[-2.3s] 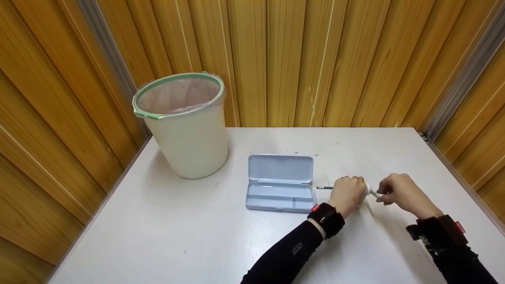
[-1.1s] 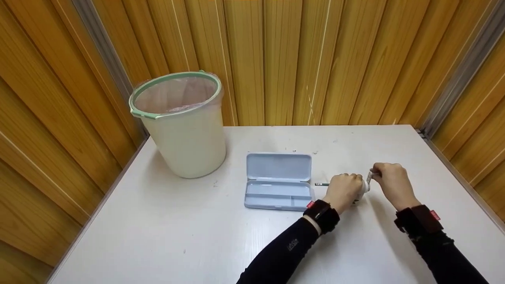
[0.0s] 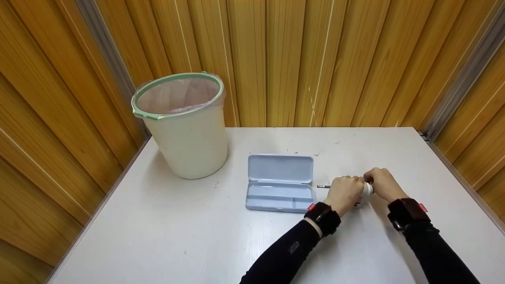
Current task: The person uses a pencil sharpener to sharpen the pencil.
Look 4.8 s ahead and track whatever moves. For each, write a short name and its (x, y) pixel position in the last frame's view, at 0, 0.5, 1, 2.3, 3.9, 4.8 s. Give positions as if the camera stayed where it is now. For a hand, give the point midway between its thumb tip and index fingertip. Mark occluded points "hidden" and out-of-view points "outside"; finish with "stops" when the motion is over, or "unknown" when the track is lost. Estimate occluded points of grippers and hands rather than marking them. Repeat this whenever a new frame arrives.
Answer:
white pencil sharpener crank handle: (365, 179) (370, 193) (368, 202) (378, 191) (367, 175) (366, 179)
right hand: (372, 189) (370, 203) (371, 209) (381, 199) (374, 177) (372, 185)

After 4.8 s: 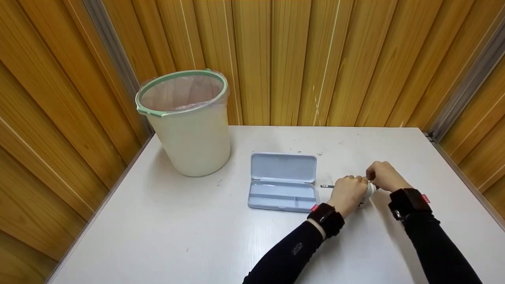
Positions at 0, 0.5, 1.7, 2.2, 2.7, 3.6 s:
white pencil sharpener crank handle: (369, 180) (373, 191) (374, 202) (379, 198) (380, 188) (378, 182)
right hand: (375, 185) (374, 202) (381, 214) (385, 207) (385, 195) (384, 186)

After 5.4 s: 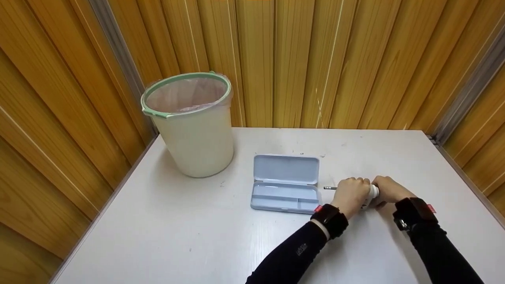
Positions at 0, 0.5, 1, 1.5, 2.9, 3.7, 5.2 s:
white pencil sharpener crank handle: (376, 195) (375, 202) (376, 205) (377, 202) (381, 188) (379, 182) (375, 195)
right hand: (375, 207) (378, 214) (384, 217) (385, 216) (388, 193) (384, 185) (376, 205)

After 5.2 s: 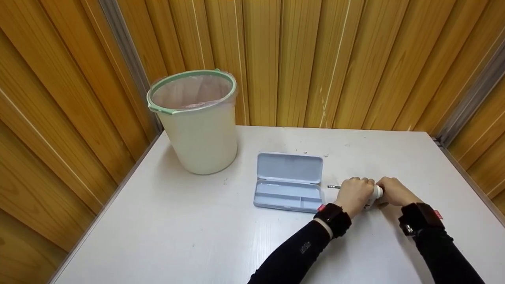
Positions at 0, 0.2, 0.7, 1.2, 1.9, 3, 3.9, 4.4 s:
white pencil sharpener crank handle: (379, 196) (377, 201) (379, 204) (386, 191) (384, 183) (379, 195) (380, 204) (386, 198)
right hand: (379, 206) (379, 211) (387, 216) (392, 199) (389, 188) (379, 204) (386, 217) (391, 207)

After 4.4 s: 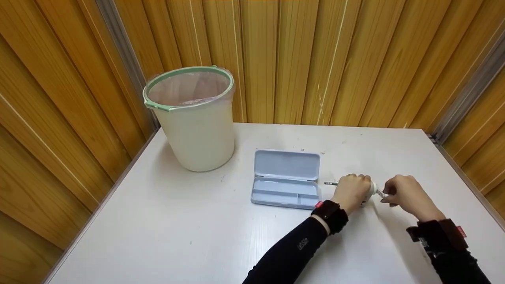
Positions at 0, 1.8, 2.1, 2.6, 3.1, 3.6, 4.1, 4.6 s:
white pencil sharpener crank handle: (382, 194) (375, 190) (374, 199) (378, 200) (382, 186) (378, 176) (373, 178) (375, 191)
right hand: (387, 203) (374, 198) (377, 208) (385, 211) (387, 192) (381, 177) (375, 182) (375, 198)

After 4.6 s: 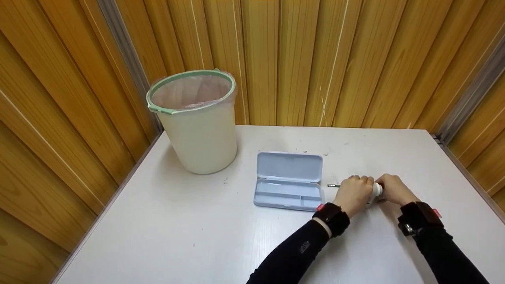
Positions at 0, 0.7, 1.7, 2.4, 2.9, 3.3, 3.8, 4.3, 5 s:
white pencil sharpener crank handle: (379, 192) (381, 202) (383, 180) (376, 177) (378, 194) (379, 202) (382, 199) (385, 191) (381, 177)
right hand: (378, 199) (388, 214) (387, 183) (380, 180) (379, 204) (385, 214) (392, 211) (392, 197) (385, 179)

